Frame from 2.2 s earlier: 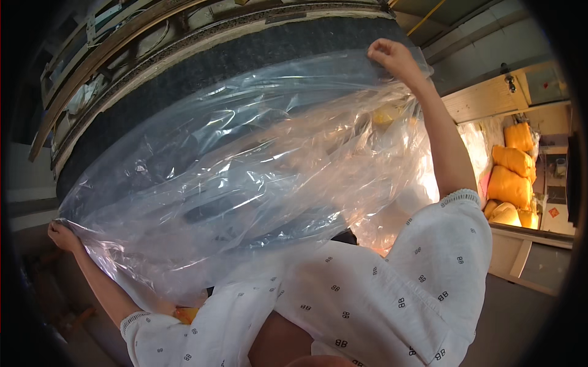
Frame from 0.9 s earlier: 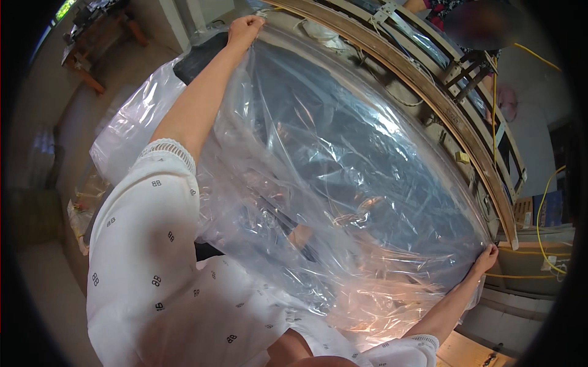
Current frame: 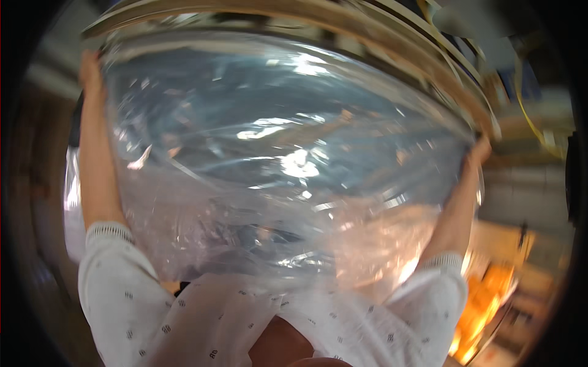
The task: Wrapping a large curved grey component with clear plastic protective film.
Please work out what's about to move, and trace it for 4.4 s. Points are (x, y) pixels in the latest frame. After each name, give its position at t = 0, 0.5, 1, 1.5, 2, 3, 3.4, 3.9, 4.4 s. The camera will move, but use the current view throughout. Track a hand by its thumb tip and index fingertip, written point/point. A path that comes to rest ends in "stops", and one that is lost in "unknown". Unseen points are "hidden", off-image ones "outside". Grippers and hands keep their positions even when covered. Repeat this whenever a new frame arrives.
clear plastic film sheet: (280, 161) (296, 178) (344, 202) (346, 193) (322, 211) (272, 192) (278, 160) stops
left hand: (88, 52)/(99, 49) (54, 101)/(58, 104) (147, 33)/(153, 22) (247, 73)/(238, 73) (109, 163)/(103, 168) (81, 84)/(84, 79) (151, 26)/(152, 25) (140, 32)/(137, 39) (112, 41)/(115, 48)
right hand: (482, 131)/(479, 131) (425, 233)/(431, 227) (465, 216)/(460, 207) (471, 162)/(470, 163) (431, 143)/(431, 142) (458, 98)/(455, 99) (436, 94)/(437, 95) (454, 102)/(454, 112) (442, 106)/(441, 121)

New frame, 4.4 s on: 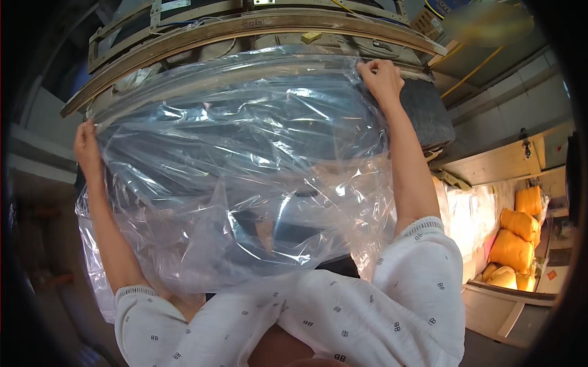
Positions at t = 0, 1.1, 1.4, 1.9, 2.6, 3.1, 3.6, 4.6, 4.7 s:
clear plastic film sheet: (246, 165) (290, 251) (270, 267) (211, 268) (316, 163) (295, 163) (261, 166) (251, 181) (228, 196)
left hand: (89, 122)/(93, 127) (357, 168)/(365, 158) (326, 202)/(335, 188) unknown
right hand: (371, 59)/(380, 72) (380, 188)/(364, 184) (347, 203)/(329, 193) (389, 141)/(375, 136) (495, 113)/(499, 102) (438, 104)/(445, 96) (442, 94)/(442, 99) (279, 252)/(286, 252) (262, 233)/(263, 224)

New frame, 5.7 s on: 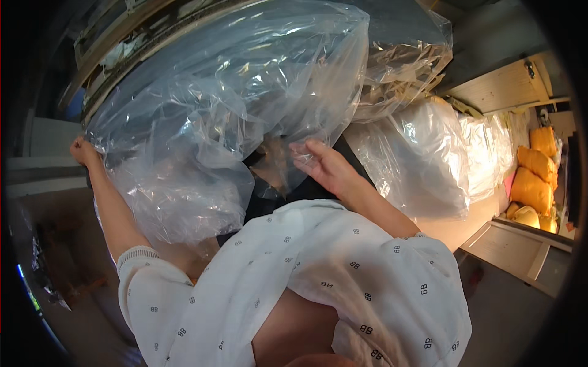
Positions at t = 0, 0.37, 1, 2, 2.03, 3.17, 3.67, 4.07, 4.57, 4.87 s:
clear plastic film sheet: (243, 110) (295, 105) (290, 89) (254, 93) (249, 94) (225, 108) (251, 85) (266, 96) (280, 84) (259, 97)
left hand: (78, 141)/(77, 143) (89, 122)/(88, 123) (80, 170)/(78, 170) (57, 202)/(56, 195) (55, 187)/(53, 180) (85, 117)/(88, 115) (77, 136)/(76, 138) (66, 170)/(61, 167) (136, 105)/(135, 107) (98, 184)/(96, 186)
right hand: (311, 139)/(302, 142) (541, 116)/(542, 113) (459, 41)/(453, 34) outside outside outside outside (369, 32)/(373, 17) (371, 14)/(378, 4) (348, 30)/(349, 14)

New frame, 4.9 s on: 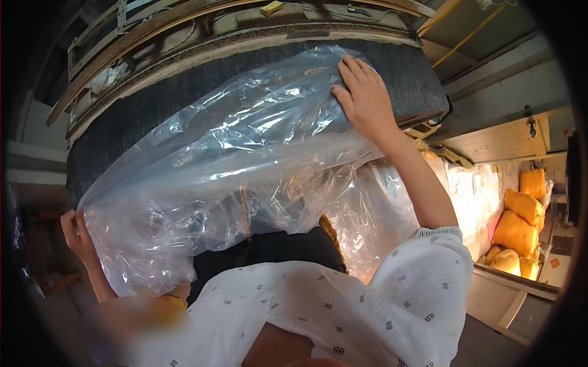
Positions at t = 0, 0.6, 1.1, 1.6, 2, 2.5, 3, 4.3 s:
clear plastic film sheet: (230, 165) (228, 177) (223, 190) (196, 185) (205, 146) (206, 138) (189, 153) (262, 139)
left hand: (78, 214)/(76, 214) (89, 216)/(86, 218) (91, 246)/(88, 243) (55, 216)/(54, 208) (84, 116)/(85, 115) (86, 116)/(84, 124) (76, 129)/(75, 130) (102, 195)/(103, 202)
right hand: (341, 89)/(347, 69) (350, 79)/(352, 64) (350, 62)/(350, 53) (371, 1)/(370, 2) (367, 25)/(369, 27) (374, 24)/(386, 30) (371, 19)/(378, 26) (355, 56)/(353, 41)

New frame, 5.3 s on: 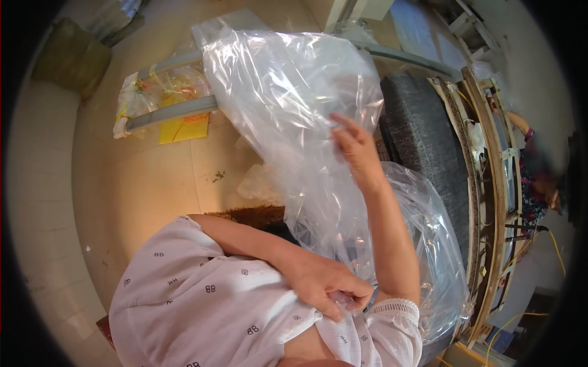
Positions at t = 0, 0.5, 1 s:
clear plastic film sheet: (299, 124) (352, 159) (397, 306)
left hand: (345, 308)/(355, 296) (413, 277)/(428, 277) (424, 341)/(445, 338)
right hand: (350, 129)/(346, 118) (488, 214)/(465, 189) outside

